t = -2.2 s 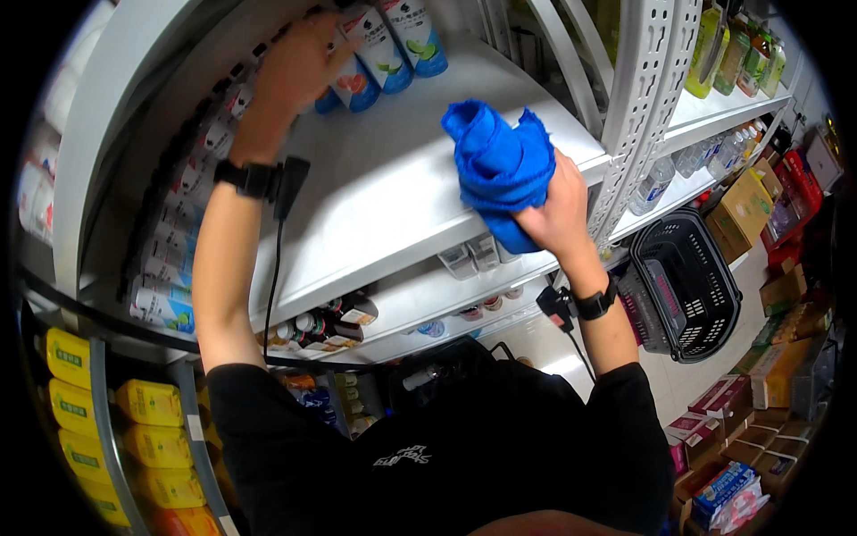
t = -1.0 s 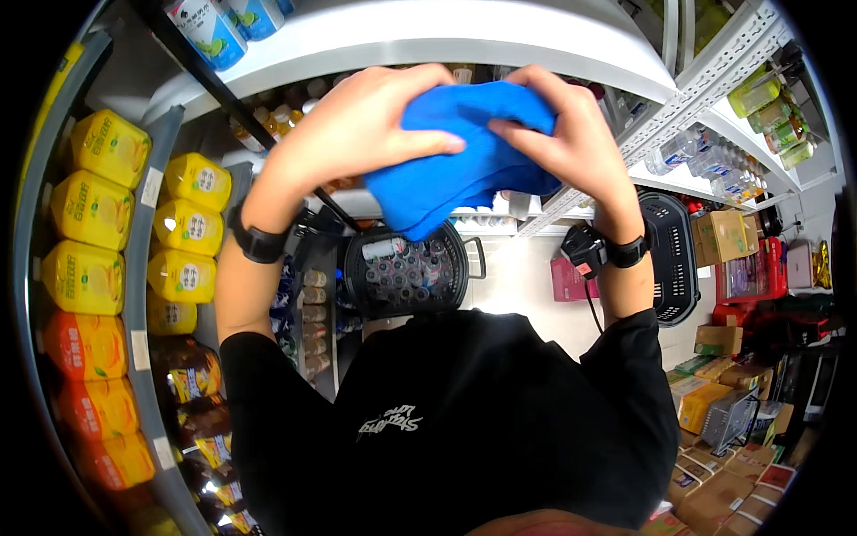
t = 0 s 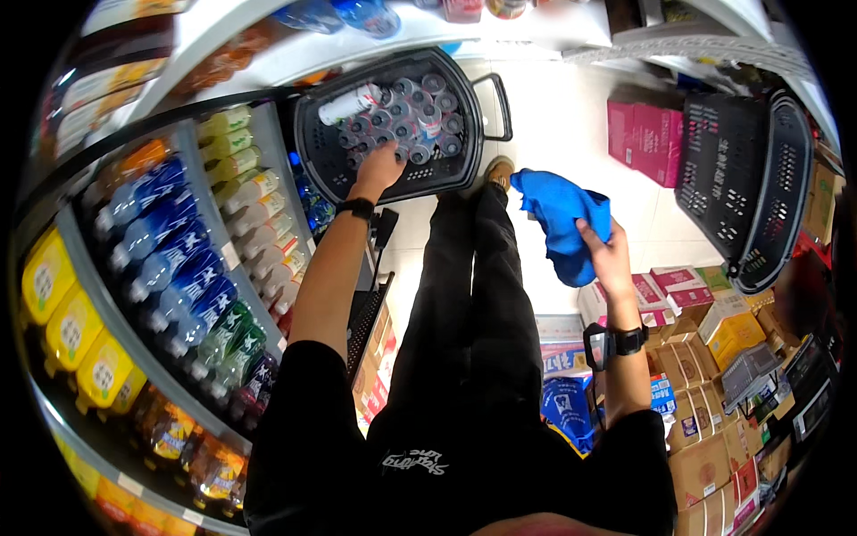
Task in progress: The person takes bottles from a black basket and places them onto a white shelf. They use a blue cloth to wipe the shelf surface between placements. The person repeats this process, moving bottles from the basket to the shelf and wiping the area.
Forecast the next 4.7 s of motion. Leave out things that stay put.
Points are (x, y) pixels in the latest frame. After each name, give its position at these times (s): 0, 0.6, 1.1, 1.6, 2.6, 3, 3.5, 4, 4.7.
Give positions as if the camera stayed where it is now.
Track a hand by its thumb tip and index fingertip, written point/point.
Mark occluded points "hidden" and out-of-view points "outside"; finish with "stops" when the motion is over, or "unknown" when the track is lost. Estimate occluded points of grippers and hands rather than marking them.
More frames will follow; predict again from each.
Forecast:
blue cloth: (562, 221) (577, 218) (583, 220) hidden hidden hidden hidden hidden hidden
white and blue grapefruit bottle: (428, 118) (428, 119) (340, 200) hidden hidden hidden hidden hidden hidden
left hand: (403, 160)/(395, 146) (425, 119)/(422, 114) (332, 194)/(314, 170) unknown
right hand: (579, 221)/(576, 214) (589, 232)/(590, 228) (612, 244)/(600, 214) unknown

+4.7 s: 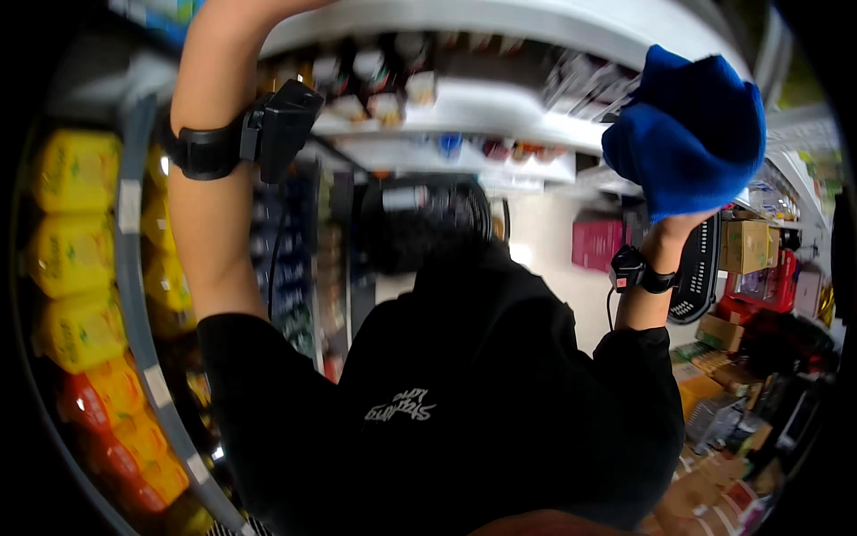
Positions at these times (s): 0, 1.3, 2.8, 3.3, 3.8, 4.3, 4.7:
blue cloth: (688, 131) (532, 298) (488, 247) (624, 112) outside stops
white bottle with lime label: (406, 198) (398, 200) hidden outside outside outside outside
left hand: outside (427, 202)/(427, 195) (507, 245)/(510, 193) unknown
right hand: (648, 140)/(705, 108) (532, 307)/(540, 285) (474, 288)/(544, 183) (635, 131)/(674, 89) unknown

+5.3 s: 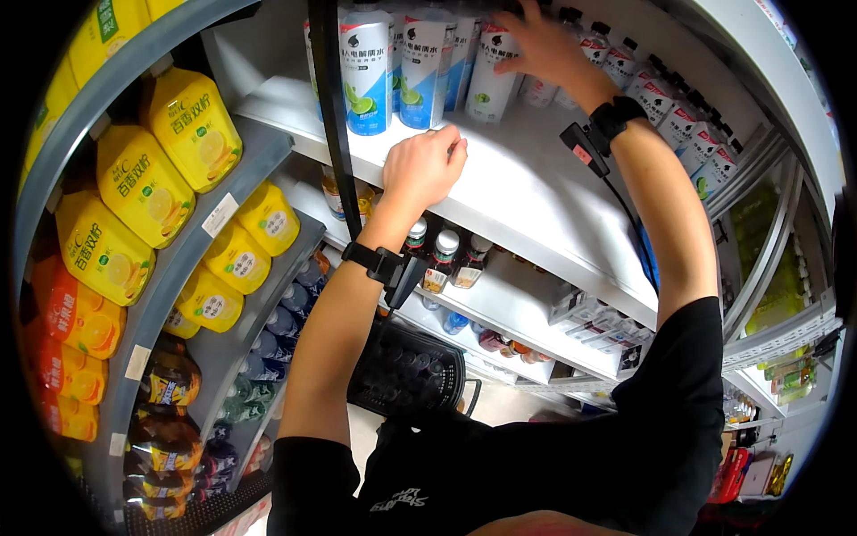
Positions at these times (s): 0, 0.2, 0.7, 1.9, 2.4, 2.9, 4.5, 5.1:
blue cloth: (647, 255) (647, 255) (647, 255) (547, 399) (471, 444) (461, 463) (549, 409) (639, 395)
white bottle with lime label: (494, 70) (492, 68) (510, 86) stops
white bottle with pink fruit label: hidden hidden hidden hidden (400, 391) (398, 398) (512, 392) (634, 378)
left hand: (463, 143)/(451, 147) (464, 145)/(451, 150) (448, 142)/(436, 144) (420, 174)/(423, 168) (397, 392)/(396, 388) (398, 403)/(398, 396) (596, 346)/(577, 327) (688, 371)/(673, 346)
right hand: (502, 69)/(495, 15) (499, 62)/(493, 11) (583, 93)/(576, 44) (561, 421)/(582, 398) (469, 461)/(482, 449) (459, 479)/(471, 468) (537, 431)/(557, 366) (550, 415)/(676, 326)

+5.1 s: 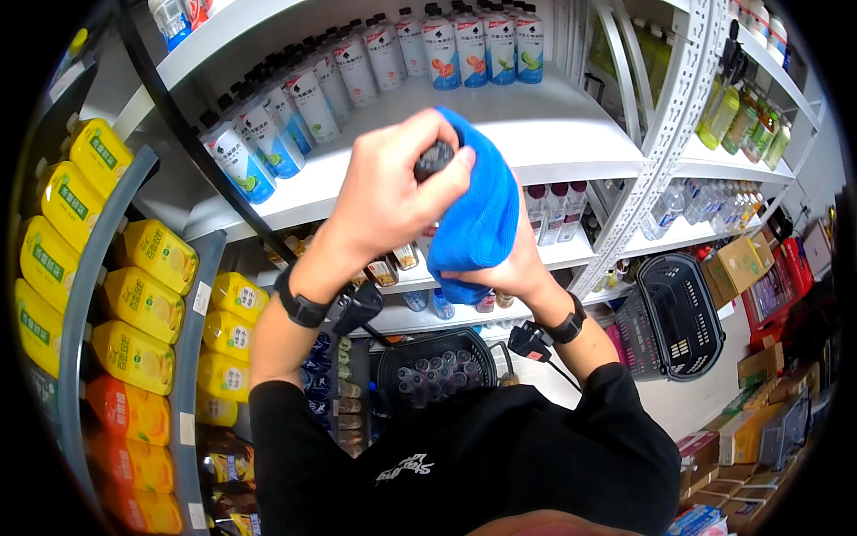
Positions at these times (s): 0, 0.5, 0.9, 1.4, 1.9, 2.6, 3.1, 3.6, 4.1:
blue cloth: (478, 208) (531, 140) (536, 128) (536, 127) (534, 124) (540, 129) (507, 331) (525, 389) (524, 399)
white bottle with pink fruit label: (437, 194) (414, 96) (403, 68) (393, 56) (404, 54) hidden hidden hidden hidden
left hand: (466, 155)/(446, 154) (400, 22)/(388, 30) (395, 22)/(387, 22) (387, 24)/(380, 19) (401, 22)/(393, 15) (391, 95)/(398, 85) (429, 342)/(430, 343) (448, 402)/(443, 394) (441, 408)/(438, 404)
right hand: (440, 275)/(483, 148) (545, 165)/(539, 120) (548, 150)/(538, 111) (544, 150)/(533, 121) (544, 153)/(534, 121) (555, 153)/(557, 115) (524, 350)/(522, 325) (533, 405)/(535, 387) (533, 413)/(532, 397)

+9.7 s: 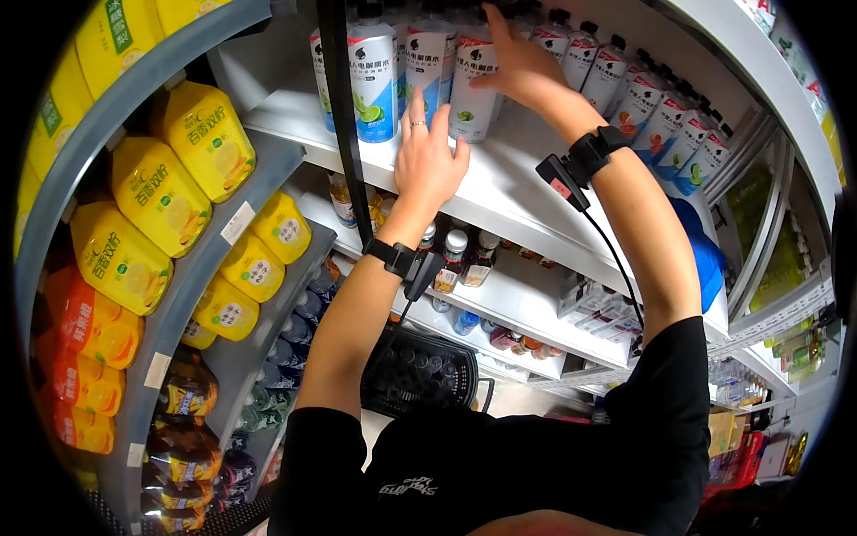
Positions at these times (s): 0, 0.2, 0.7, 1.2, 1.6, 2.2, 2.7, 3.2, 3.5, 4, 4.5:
blue cloth: (700, 255) (700, 255) (686, 254) (664, 328) (522, 422) (484, 472) (476, 486) (480, 460) (495, 432) (548, 415) (561, 392)
white bottle with black cap: hidden hidden hidden hidden hidden (396, 392) (387, 393) (399, 387) (417, 380) (539, 369) (567, 344)
left hand: (459, 139)/(445, 107) (462, 138)/(449, 105) (456, 131)/(442, 100) (424, 171)/(416, 150) (417, 344)/(415, 342) (393, 402)/(391, 397) (387, 399)/(386, 397) (389, 389)/(388, 382) (404, 379)/(400, 366) (587, 342)/(570, 311) (611, 307)/(589, 278)
right hand: (479, 84)/(490, 12) (517, 74)/(537, 13) (670, 252)/(693, 221) (662, 321)/(686, 299) (518, 435)/(538, 416) (487, 465)/(501, 451) (481, 473)/(492, 458) (489, 466)/(504, 449) (501, 454)/(518, 430) (493, 411)/(573, 347) (503, 376)/(591, 325)

